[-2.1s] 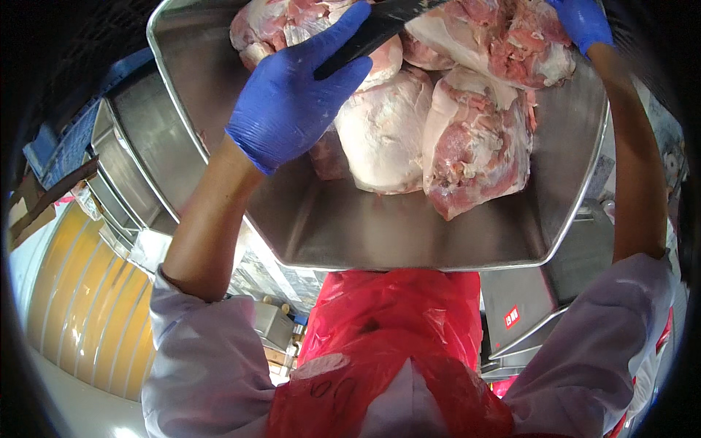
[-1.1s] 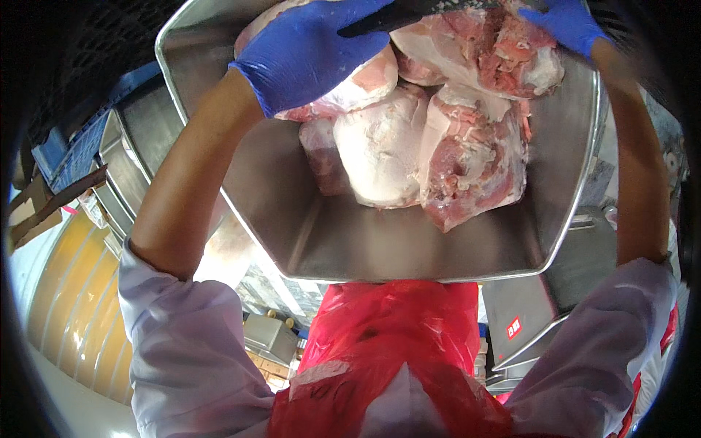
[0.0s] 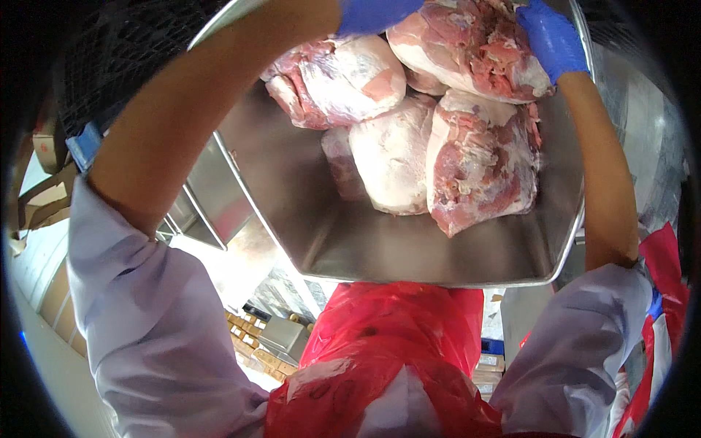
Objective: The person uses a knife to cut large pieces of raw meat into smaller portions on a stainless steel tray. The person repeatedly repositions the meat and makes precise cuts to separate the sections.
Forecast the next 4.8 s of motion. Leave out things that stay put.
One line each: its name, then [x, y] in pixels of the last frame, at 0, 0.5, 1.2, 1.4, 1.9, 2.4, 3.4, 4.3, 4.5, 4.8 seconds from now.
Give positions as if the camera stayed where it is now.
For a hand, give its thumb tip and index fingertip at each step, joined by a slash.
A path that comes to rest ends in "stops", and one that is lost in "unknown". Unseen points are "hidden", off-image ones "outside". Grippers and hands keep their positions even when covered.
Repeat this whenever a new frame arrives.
black-handled butcher knife: [377, 23] [386, 25] [393, 17] [361, 19] [460, 37] [472, 36] hidden [476, 33] [478, 24] [463, 25]
large raw pork leg piece: [469, 48] [465, 42] [478, 51] stops
left hand: outside [371, 53]/[371, 40] [344, 63]/[349, 33] [356, 27]/outside [413, 74]/[431, 31] [467, 96]/[456, 43] [462, 18]/outside [479, 85]/[455, 38] [467, 52]/[473, 40] [414, 25]/[427, 13]
right hand: [529, 25]/[530, 27] [507, 8]/[522, 16] outside [587, 33]/[588, 22] [594, 98]/[592, 95] [596, 90]/[593, 89] [600, 92]/[596, 92] [600, 88]/[597, 88] [603, 92]/[599, 92] [606, 85]/[605, 83]

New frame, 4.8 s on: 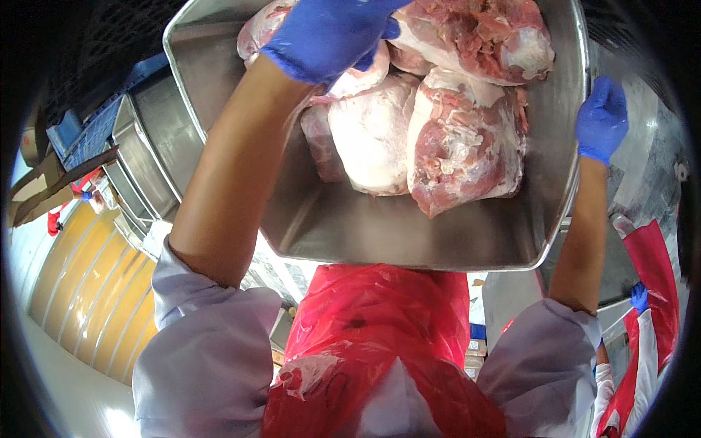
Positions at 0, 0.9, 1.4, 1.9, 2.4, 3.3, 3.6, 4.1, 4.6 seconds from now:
black-handled butcher knife: [453, 2] [363, 9] [368, 7] outside outside [382, 7] [322, 61] [328, 67] [334, 55]
left hand: outside [349, 53]/[370, 29] [368, 28]/[370, 1] [365, 1]/outside [425, 30]/[427, 1] [379, 33]/[394, 56] [322, 96]/[342, 111] [328, 105]/[341, 115] [335, 91]/[348, 103]
right hand: [600, 76]/[599, 74] outside outside [541, 14]/[536, 14] [574, 38]/[576, 31] [565, 33]/[566, 24] [565, 67]/[553, 49] outside outside

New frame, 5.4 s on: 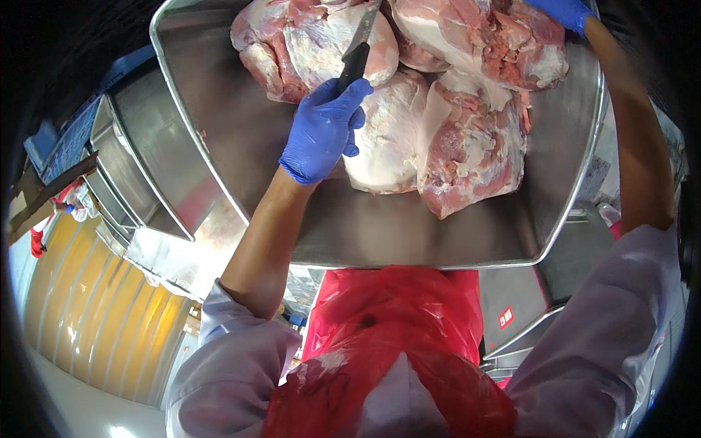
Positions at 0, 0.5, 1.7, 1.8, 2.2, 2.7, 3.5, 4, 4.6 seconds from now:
black-handled butcher knife: [359, 44] [365, 41] hidden hidden [508, 12] [483, 54] [474, 68] [360, 82] [407, 67]
large raw pork leg piece: [480, 37] [478, 32] [478, 32] [478, 32] [478, 32] [478, 32] [478, 32] [466, 16] [459, 15]
left hand: [360, 82]/[371, 93] [363, 92]/[370, 96] outside outside [483, 25]/[480, 1] [468, 109]/[474, 57] [471, 131]/[452, 98] [358, 167]/[347, 122] [392, 135]/[388, 94]
right hand: outside [598, 130]/[586, 115] [593, 169]/[579, 157] [583, 170]/[571, 161] [572, 167]/[566, 167] [578, 167]/[573, 166] [595, 140]/[606, 136] [511, 18]/[510, 7] [500, 6]/outside

